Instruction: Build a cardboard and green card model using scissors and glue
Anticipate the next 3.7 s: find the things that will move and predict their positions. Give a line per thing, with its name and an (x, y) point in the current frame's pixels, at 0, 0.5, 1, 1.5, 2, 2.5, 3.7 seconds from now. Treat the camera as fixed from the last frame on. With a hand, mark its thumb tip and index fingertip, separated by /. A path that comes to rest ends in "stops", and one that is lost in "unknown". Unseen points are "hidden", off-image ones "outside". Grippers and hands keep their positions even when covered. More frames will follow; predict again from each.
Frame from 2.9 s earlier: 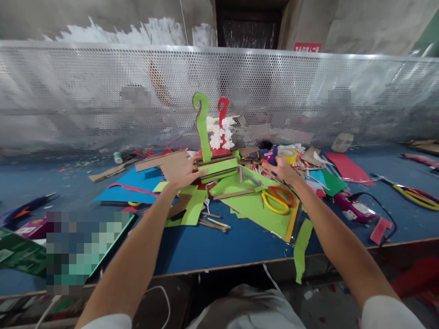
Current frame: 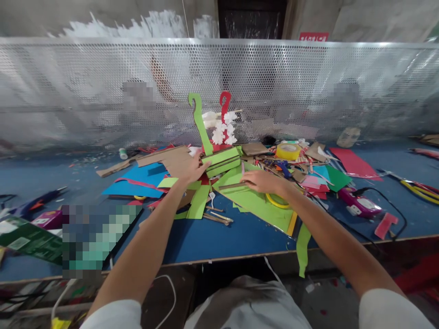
green card and cardboard model: (220, 161) (221, 159) (231, 163) (233, 162) (241, 159) (241, 158) (253, 149)
green card offcut: (198, 198) (198, 198) (198, 198) (198, 198) (198, 198) (196, 198) (195, 167)
left hand: (211, 163)/(205, 150) (213, 171)/(208, 154) (220, 177)/(218, 152) (221, 175)/(219, 152) (195, 164)/(179, 157) (196, 187)/(194, 178) (193, 154)/(193, 155)
right hand: (246, 183)/(239, 184) (250, 178)/(246, 177) (245, 176)/(245, 151) (248, 175)/(247, 154) (253, 166)/(256, 150) (253, 166)/(256, 149) (263, 155)/(269, 141)

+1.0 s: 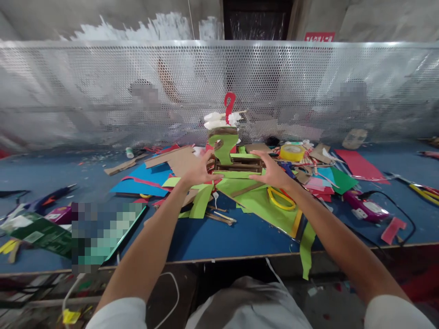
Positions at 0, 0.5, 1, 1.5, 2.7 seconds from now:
green card and cardboard model: (235, 164) (237, 163) (245, 160) (245, 158) (257, 150)
green card offcut: (200, 198) (200, 198) (200, 198) (200, 198) (200, 167)
left hand: (224, 178)/(223, 152) (226, 175)/(224, 152) (199, 164)/(184, 157) (200, 187)/(198, 178) (198, 154)/(198, 155)
right hand: (249, 176)/(249, 152) (252, 176)/(251, 155) (257, 167)/(260, 151) (257, 167)/(260, 150) (267, 156)/(273, 142)

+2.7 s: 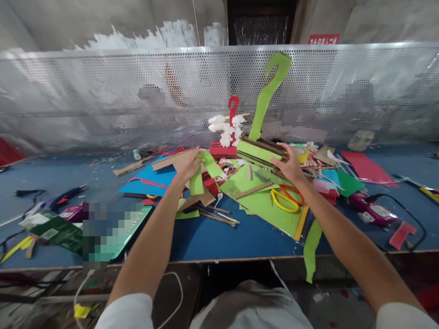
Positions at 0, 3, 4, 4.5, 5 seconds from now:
green card and cardboard model: (260, 152) (271, 141) (268, 142) (256, 157) (259, 154)
green card offcut: (204, 169) (248, 155) hidden hidden hidden
notched brown cardboard sheet: (180, 163) (180, 163) (180, 163) (190, 165) (192, 158)
left hand: (202, 156)/(202, 157) (250, 147)/(248, 144) (230, 145)/(223, 149) (199, 169)/(186, 163) (191, 155)/(188, 152)
right hand: (270, 158)/(276, 145) (283, 148)/(289, 137) (282, 149)/(287, 139) (267, 163)/(271, 148) (271, 160)/(275, 147)

